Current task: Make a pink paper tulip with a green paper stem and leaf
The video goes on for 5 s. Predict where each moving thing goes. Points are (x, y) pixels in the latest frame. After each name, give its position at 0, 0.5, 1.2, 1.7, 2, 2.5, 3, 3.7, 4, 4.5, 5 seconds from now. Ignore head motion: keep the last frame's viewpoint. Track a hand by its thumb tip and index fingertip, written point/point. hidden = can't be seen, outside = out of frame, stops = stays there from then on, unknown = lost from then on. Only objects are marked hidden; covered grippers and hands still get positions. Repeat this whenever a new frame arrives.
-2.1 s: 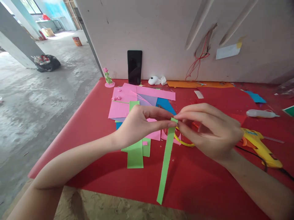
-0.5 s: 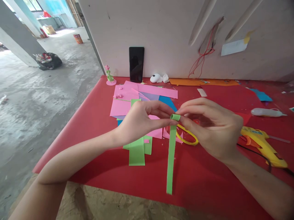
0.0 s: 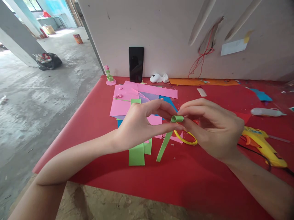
narrow green paper strip: (169, 136) (168, 140) (166, 134) (171, 150) (168, 133) (168, 143) (179, 120) (170, 139) (170, 141) (170, 139) (171, 138)
left hand: (183, 128)/(175, 118) (180, 124)/(173, 119) (177, 122)/(175, 119) (178, 123)/(176, 120) (175, 122)/(176, 120) (179, 124)/(174, 119) (186, 128)/(176, 121) (181, 129)/(176, 123) (184, 129)/(177, 124) (182, 129)/(177, 121) (185, 129)/(178, 125)

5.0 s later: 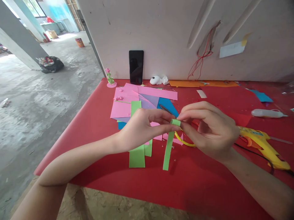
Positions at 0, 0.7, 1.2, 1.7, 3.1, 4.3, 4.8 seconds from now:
narrow green paper strip: (170, 140) (166, 155) (167, 139) (168, 139) (170, 138) (170, 136) (172, 140)
left hand: (185, 130)/(177, 126) (179, 149)/(176, 145) (177, 133)/(176, 126) (181, 128)/(178, 122) (182, 131)/(176, 124) (182, 132)/(176, 125) (186, 136)/(178, 127)
right hand: (179, 119)/(177, 122) (178, 138)/(172, 139) (177, 121)/(174, 120) (179, 118)/(181, 124) (179, 120)/(175, 128) (177, 121)/(176, 126) (176, 122)/(173, 123)

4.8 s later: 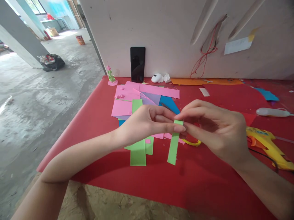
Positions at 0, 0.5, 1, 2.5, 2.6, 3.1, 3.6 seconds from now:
narrow green paper strip: (175, 139) (179, 144) (178, 146) (180, 126) (178, 124) (178, 120) (187, 118)
left hand: (189, 135)/(181, 126) (198, 125)/(183, 132) (197, 130)/(184, 136) (190, 137)/(182, 127) (186, 134)/(180, 123) (180, 122)/(179, 115) (176, 118)/(176, 123)
right hand: (179, 120)/(176, 121) (178, 124)/(176, 126) (182, 128)/(179, 129) (182, 120)/(175, 119) (182, 120)/(176, 118) (182, 121)/(174, 119) (184, 122)/(184, 111)

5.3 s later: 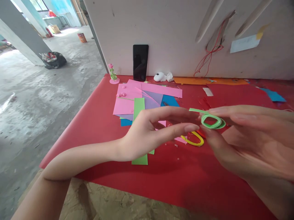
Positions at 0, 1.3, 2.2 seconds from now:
narrow green paper strip: (212, 121) (208, 118) (201, 131)
left hand: (197, 128)/(199, 123) (185, 121)/(189, 114) (200, 146)/(202, 127)
right hand: (193, 129)/(220, 110) (196, 121)/(233, 87) (186, 126)/(216, 102)

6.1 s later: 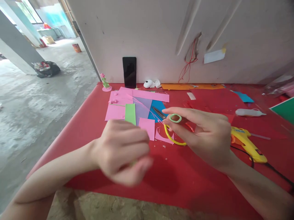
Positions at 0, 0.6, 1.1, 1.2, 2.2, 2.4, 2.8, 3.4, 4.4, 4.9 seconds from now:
narrow green paper strip: (175, 118) (171, 125) (172, 128) (171, 127) (171, 138) (170, 140) (172, 140) (172, 141) (172, 129) (174, 127)
left hand: (150, 145)/(137, 160) (167, 121)/(173, 125) (174, 130)/(171, 131) (174, 131)/(170, 131) (169, 142)/(172, 144) (170, 146)/(172, 144) (165, 145)/(173, 140) (167, 145)/(171, 143) (166, 139)/(174, 127) (167, 127)/(166, 123)
right hand: (165, 119)/(163, 114) (165, 123)/(158, 119) (164, 123)/(158, 124) (165, 123)/(158, 123) (157, 140)/(152, 132) (158, 150)/(152, 133) (162, 146)/(158, 143) (160, 144)/(157, 142) (167, 129)/(160, 124) (172, 128)/(168, 125)

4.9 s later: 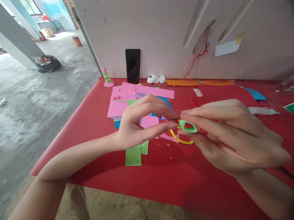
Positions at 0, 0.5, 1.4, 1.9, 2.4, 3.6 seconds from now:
narrow green paper strip: (188, 126) (189, 127) (175, 126) (174, 110) (173, 118) (160, 115)
left hand: (178, 126)/(179, 121) (177, 126)/(179, 128) (180, 132)/(177, 134) (179, 124)/(189, 107) (175, 124)/(167, 115) (168, 125)/(159, 108)
right hand: (185, 127)/(181, 124) (183, 123)/(184, 123) (171, 126)/(175, 122) (180, 116)/(182, 117) (190, 103)/(190, 108) (199, 87)/(202, 91)

